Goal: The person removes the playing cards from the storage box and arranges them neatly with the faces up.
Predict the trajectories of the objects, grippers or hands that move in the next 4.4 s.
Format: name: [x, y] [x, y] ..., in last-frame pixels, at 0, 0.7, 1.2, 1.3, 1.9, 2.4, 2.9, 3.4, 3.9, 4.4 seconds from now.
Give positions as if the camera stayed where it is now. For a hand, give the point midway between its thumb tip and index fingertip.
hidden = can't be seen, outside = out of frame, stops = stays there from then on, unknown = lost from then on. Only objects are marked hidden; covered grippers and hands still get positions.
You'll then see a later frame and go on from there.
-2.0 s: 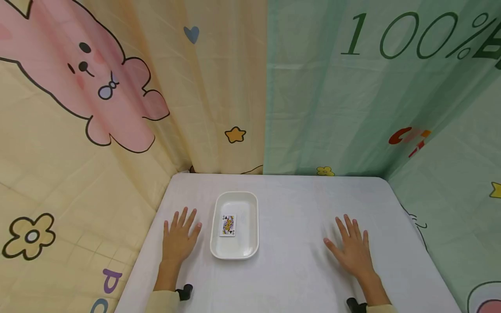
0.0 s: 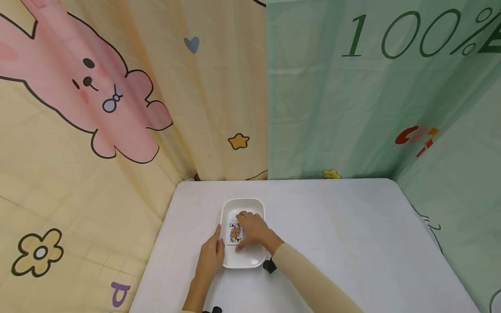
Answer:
jack of spades card: [236, 233] [235, 232] [236, 229] [238, 227] [278, 207] [282, 217] stops
right hand: [234, 234] [234, 235] [234, 231] [237, 228] [277, 210] [282, 218] [282, 218] [281, 217] [283, 212] [267, 207]

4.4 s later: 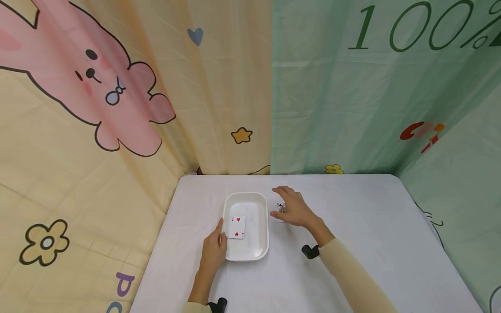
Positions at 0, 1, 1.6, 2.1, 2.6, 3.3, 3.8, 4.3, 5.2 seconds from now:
two of hearts card: [237, 227] [237, 227] [237, 226] [236, 225] [240, 219] [290, 198] [300, 212] stops
right hand: [269, 202] [237, 218] [238, 229] [238, 227] [242, 219] [292, 200] [302, 212] stops

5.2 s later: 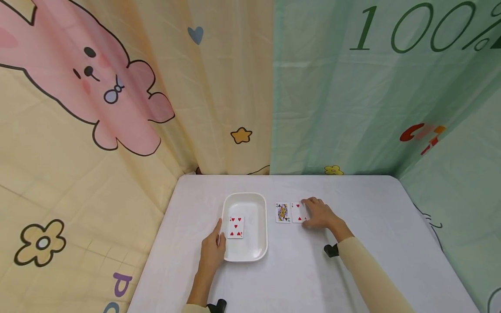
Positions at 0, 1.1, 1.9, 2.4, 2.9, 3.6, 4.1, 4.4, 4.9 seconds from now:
five of hearts card: [236, 227] [236, 227] [236, 227] [235, 227] [235, 227] [240, 219] [249, 212] [275, 200] [310, 205]
right hand: [301, 213] [275, 199] [236, 214] [235, 227] [236, 229] [240, 221] [251, 213] [276, 202] [311, 206]

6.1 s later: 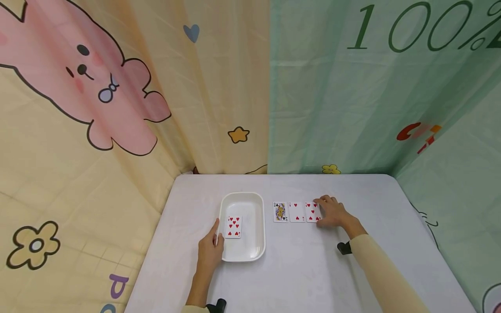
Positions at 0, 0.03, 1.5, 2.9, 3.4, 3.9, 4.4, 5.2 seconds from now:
seven of hearts card: [234, 227] [234, 227] [234, 227] [233, 227] [234, 227] [234, 225] [235, 221] [249, 208]
right hand: [314, 213] [314, 213] [277, 197] [232, 227] [233, 230] [234, 228] [234, 224] [250, 210]

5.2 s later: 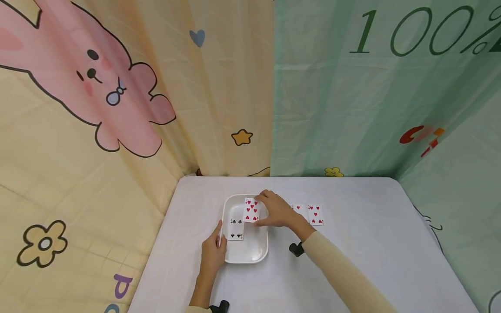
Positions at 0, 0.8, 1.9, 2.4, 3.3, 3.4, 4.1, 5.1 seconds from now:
seven of hearts card: [252, 210] [326, 207] [333, 214] stops
right hand: [253, 212] [326, 208] [334, 216] [334, 215] [303, 202] [292, 203] [247, 216] [234, 231]

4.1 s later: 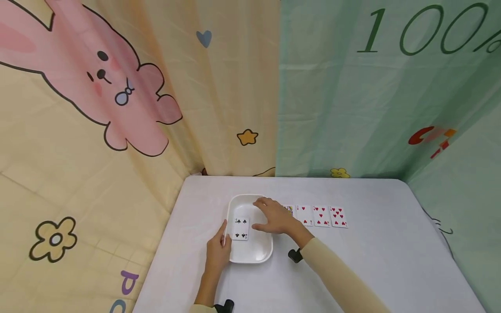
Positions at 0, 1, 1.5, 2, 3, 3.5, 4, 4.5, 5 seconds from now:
four of spades card: [241, 229] [241, 228] [240, 229] [241, 224] [322, 204] [348, 215] [356, 217] stops
right hand: [252, 216] [238, 231] [239, 230] [240, 226] [323, 205] [351, 216] [359, 220] stops

